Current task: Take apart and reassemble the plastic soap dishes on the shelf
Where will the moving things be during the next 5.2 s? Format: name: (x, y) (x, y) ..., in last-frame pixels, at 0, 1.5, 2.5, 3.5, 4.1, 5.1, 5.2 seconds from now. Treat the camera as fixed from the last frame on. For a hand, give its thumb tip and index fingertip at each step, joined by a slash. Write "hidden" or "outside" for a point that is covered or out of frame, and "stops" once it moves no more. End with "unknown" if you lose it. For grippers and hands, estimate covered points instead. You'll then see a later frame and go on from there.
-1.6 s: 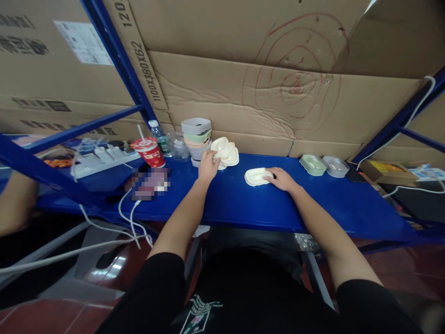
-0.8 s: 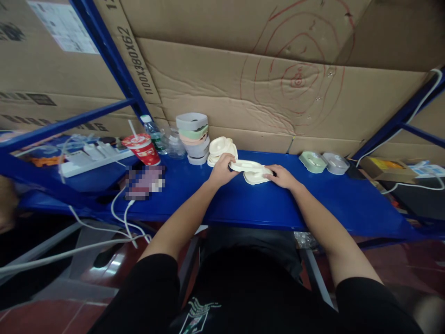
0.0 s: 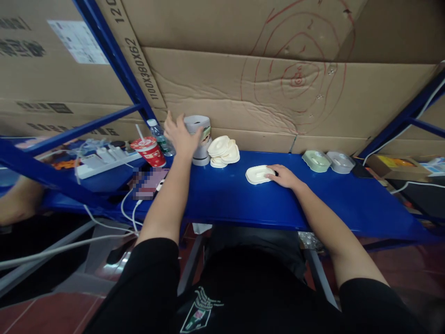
lavender soap dish tray: (197, 123) (262, 173) (261, 174) (262, 175) (261, 174) (258, 173) (258, 172)
clear plastic lid: hidden hidden (176, 143) (261, 167) (261, 170) (258, 170) (258, 169)
left hand: (203, 131)/(185, 117) (256, 185)/(256, 172) (186, 143)/(176, 131) (256, 175)/(254, 162) (255, 177)/(254, 163) (251, 181)/(250, 164) (251, 181)/(250, 162)
right hand: (265, 176)/(264, 168) (271, 173)/(268, 165) (269, 172)/(268, 164) (282, 159)/(275, 156) (273, 169)/(266, 162) (262, 183)/(258, 165) (262, 182)/(257, 165)

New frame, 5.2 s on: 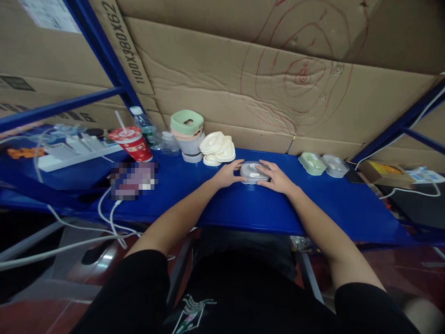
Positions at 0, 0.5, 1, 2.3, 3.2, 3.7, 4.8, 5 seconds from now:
cream soap dish base: (211, 143) (211, 143) (211, 143) (211, 143) (213, 139) (251, 173) (254, 178) (255, 179)
lavender soap dish tray: (254, 173) (254, 173) (279, 163) (298, 164) stops
clear plastic lid: (254, 170) (254, 169) (280, 159) (298, 160) stops
green soap dish tray: (187, 122) (187, 122) (187, 122) (187, 122) (187, 122) (187, 122) (253, 172) (251, 168)
left hand: (245, 182)/(245, 162) (246, 181)/(246, 162) (243, 177)/(243, 168) (184, 137)/(174, 128) (210, 149)/(207, 145) (242, 188)/(245, 181) (249, 185)/(246, 170) (249, 182)/(246, 168)
right hand: (257, 184)/(253, 166) (256, 182)/(254, 163) (276, 163)/(285, 155) (263, 179)/(265, 168) (262, 179)/(264, 168) (267, 172)/(268, 160) (269, 167)/(269, 154) (265, 170)/(261, 158)

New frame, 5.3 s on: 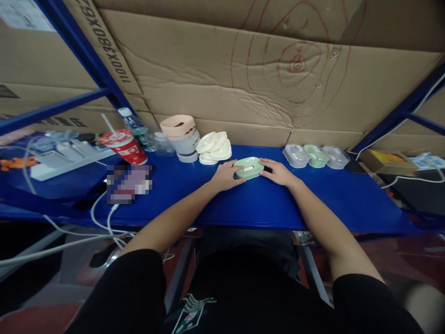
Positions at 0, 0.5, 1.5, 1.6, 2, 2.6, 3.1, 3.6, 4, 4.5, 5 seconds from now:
green soap dish tray: (248, 168) (250, 170) (250, 169) (250, 169) (250, 169) (249, 170) (250, 171) (275, 156) (274, 157) (273, 158) (271, 160)
clear plastic lid: hidden hidden (137, 100) (170, 97) (252, 162) (250, 165) (250, 166) (275, 152) (275, 152) stops
cream soap dish base: (207, 142) (207, 142) (207, 142) (207, 142) (207, 142) (207, 142) (207, 142) (207, 142) (207, 144) (207, 137) (246, 175)
left hand: (246, 181)/(243, 169) (155, 139)/(148, 127) (143, 124)/(143, 123) (164, 122)/(171, 126) (242, 158)/(245, 166) (238, 162)/(240, 169) (238, 160)/(239, 167) (246, 169)/(246, 169) (228, 155)/(228, 150) (210, 148)/(206, 143) (241, 175)/(235, 174)
right hand: (258, 174)/(255, 163) (260, 174)/(258, 161) (261, 172)/(261, 154) (263, 168)/(267, 147) (265, 161)/(265, 146) (257, 165)/(258, 153) (258, 168)/(253, 157) (266, 162)/(272, 152) (266, 164)/(272, 154) (266, 164)/(270, 153) (269, 162)/(264, 152)

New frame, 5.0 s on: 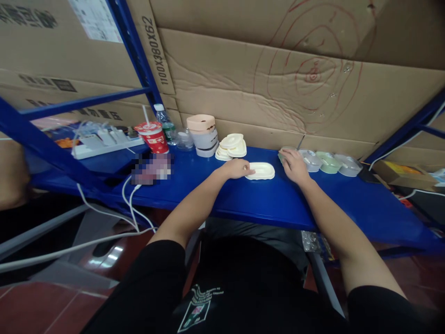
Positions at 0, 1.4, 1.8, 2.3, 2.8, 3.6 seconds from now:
pink soap dish tray: (201, 121) (205, 121) (200, 120) (254, 147) (260, 170) (258, 170)
left hand: (254, 170)/(249, 170) (211, 130)/(198, 117) (200, 131)/(194, 124) (244, 158)/(237, 151) (256, 182)/(252, 174) (186, 144)/(183, 136)
right hand: (282, 160)/(277, 151) (266, 177)/(265, 169) (266, 178)/(265, 169) (276, 166)/(277, 145) (266, 172)/(263, 160) (266, 171)/(263, 161)

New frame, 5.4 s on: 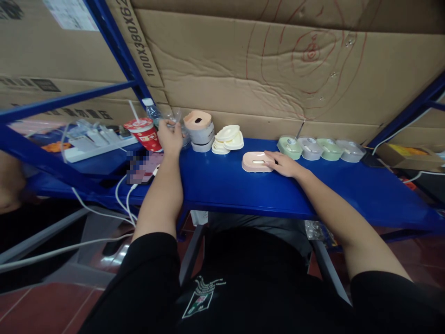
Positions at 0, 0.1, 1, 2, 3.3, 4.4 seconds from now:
pink soap dish tray: (257, 161) (258, 161) (258, 162) (258, 162) (269, 149) (270, 144)
clear plastic lid: (175, 123) (183, 125) (261, 146) (259, 157) (269, 144) (270, 140)
cream soap dish base: (227, 134) (227, 134) (227, 134) (227, 134) (228, 133) (254, 154)
cream soap dish base: hidden hidden hidden hidden (235, 141) (247, 143)
right hand: (265, 163)/(261, 152) (265, 163)/(262, 151) (275, 145)/(273, 158) (270, 151)/(276, 167) (269, 158)/(268, 146) (270, 157)/(268, 147)

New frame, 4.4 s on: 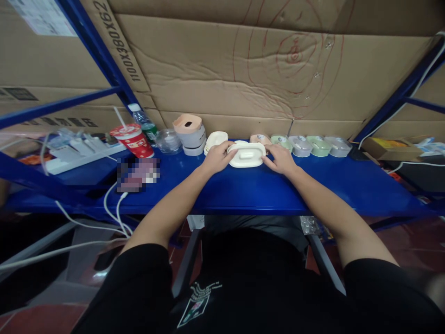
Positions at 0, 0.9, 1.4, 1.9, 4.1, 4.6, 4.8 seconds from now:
cream soap dish base: (246, 155) (253, 172) (253, 172) (253, 172) (253, 172) hidden hidden
pink soap dish tray: (188, 123) (188, 123) (188, 122) (186, 123) (252, 156) (254, 168) (251, 168)
left hand: (235, 150)/(235, 147) (192, 137)/(184, 124) (201, 139)/(195, 124) (192, 137)/(188, 132) (243, 148)/(242, 157) (244, 159)/(241, 166) (241, 158)/(237, 167)
right hand: (262, 157)/(260, 147) (263, 162)/(263, 163) (263, 162)/(262, 162) (263, 162)/(262, 162) (261, 152)/(270, 166) (262, 162)/(273, 174) (261, 162)/(270, 173)

